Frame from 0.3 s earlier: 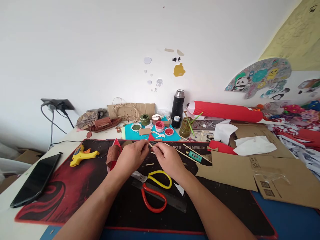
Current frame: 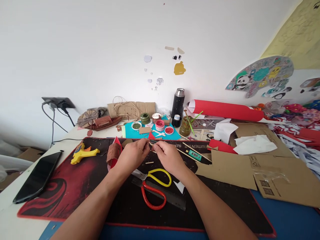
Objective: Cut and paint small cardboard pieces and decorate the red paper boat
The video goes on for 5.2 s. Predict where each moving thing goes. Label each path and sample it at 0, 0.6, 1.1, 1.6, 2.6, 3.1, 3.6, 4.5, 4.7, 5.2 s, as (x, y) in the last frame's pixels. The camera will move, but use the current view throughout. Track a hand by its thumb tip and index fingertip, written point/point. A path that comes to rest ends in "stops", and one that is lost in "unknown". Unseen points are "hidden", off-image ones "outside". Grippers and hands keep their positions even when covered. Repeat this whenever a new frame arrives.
left hand: (146, 143)/(147, 145) (144, 144)/(146, 145) (145, 143)/(148, 143) (148, 144)/(153, 138) (147, 144)/(150, 145) (148, 142)/(153, 142) (148, 144)/(151, 144) (150, 141)/(151, 147) (151, 143)/(150, 149) (145, 144)/(143, 151)

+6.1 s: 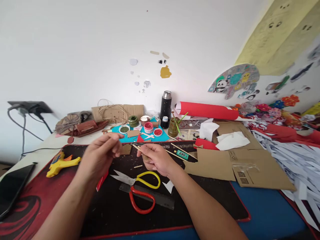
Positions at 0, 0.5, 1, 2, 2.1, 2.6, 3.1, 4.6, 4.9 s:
left hand: (123, 136)/(123, 140) (199, 146)/(181, 167) (187, 133)/(196, 118) (138, 146)/(137, 150) (138, 147)/(136, 150) (139, 150)/(139, 151) (139, 149)/(138, 154) (136, 147)/(138, 148) (137, 148)/(137, 151)

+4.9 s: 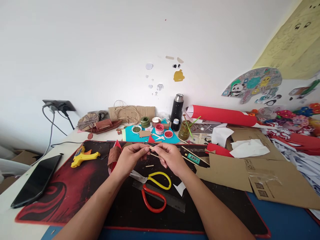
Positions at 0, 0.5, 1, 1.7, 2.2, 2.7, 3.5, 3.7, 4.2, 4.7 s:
red paper boat with brown canopy: (114, 157) (114, 157) (114, 157) (115, 165) (118, 160) (125, 153) stops
left hand: (151, 148)/(150, 151) (152, 149)/(150, 153) (144, 146)/(145, 147) (103, 159)/(126, 150) (109, 157)/(120, 153) (121, 155)/(126, 144) (122, 156)/(128, 149) stops

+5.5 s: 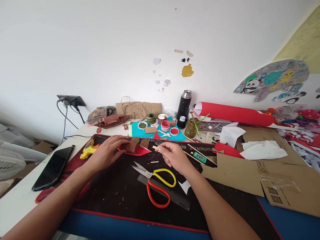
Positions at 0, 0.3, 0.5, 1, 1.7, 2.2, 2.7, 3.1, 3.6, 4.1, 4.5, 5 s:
red paper boat with brown canopy: (130, 148) (131, 148) (131, 148) (131, 148) (130, 148) (131, 148) (131, 148) (131, 149) (131, 149) (133, 148) (124, 137) (130, 127)
left hand: (126, 149)/(129, 143) (125, 149)/(130, 143) (125, 149)/(130, 143) (125, 149)/(130, 144) (125, 149)/(130, 144) (125, 149)/(129, 142) (126, 150)/(132, 142) (126, 150)/(132, 143) (126, 150)/(132, 143) (127, 150)/(132, 144) (120, 140)/(123, 133) (129, 129)/(130, 123)

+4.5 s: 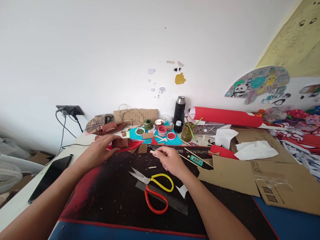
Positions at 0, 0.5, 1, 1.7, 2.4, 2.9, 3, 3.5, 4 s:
red paper boat with brown canopy: (122, 143) (127, 134) (130, 136) stops
left hand: (118, 147)/(121, 140) (127, 136)/(127, 130) (127, 138)/(128, 132) (126, 138)/(129, 134) (128, 138)/(129, 132) (126, 135)/(127, 133) (127, 135)/(127, 132) (154, 151)/(153, 150) (157, 150)/(153, 150)

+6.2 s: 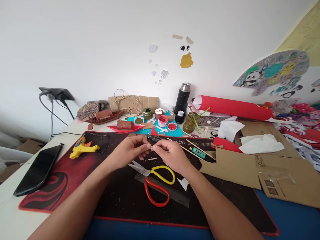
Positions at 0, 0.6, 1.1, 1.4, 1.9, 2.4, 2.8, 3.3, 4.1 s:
thin wooden stick: (152, 148) (154, 140) (161, 142) (162, 142) (162, 142) (163, 142) (162, 144) (156, 149) (154, 152)
left hand: (154, 145)/(149, 151) (148, 137)/(144, 144) (151, 140)/(148, 147) (153, 142)/(150, 149) (150, 135)/(151, 144) (156, 142)/(152, 145) (156, 142)/(152, 144) (129, 126)/(127, 128) (120, 124)/(117, 127)
right hand: (153, 147)/(152, 152) (161, 136)/(156, 142) (155, 142)/(155, 144) (155, 142)/(156, 144) (157, 140)/(159, 143) (156, 141)/(158, 145) (153, 144)/(156, 147) (150, 149)/(153, 153) (156, 146)/(153, 148)

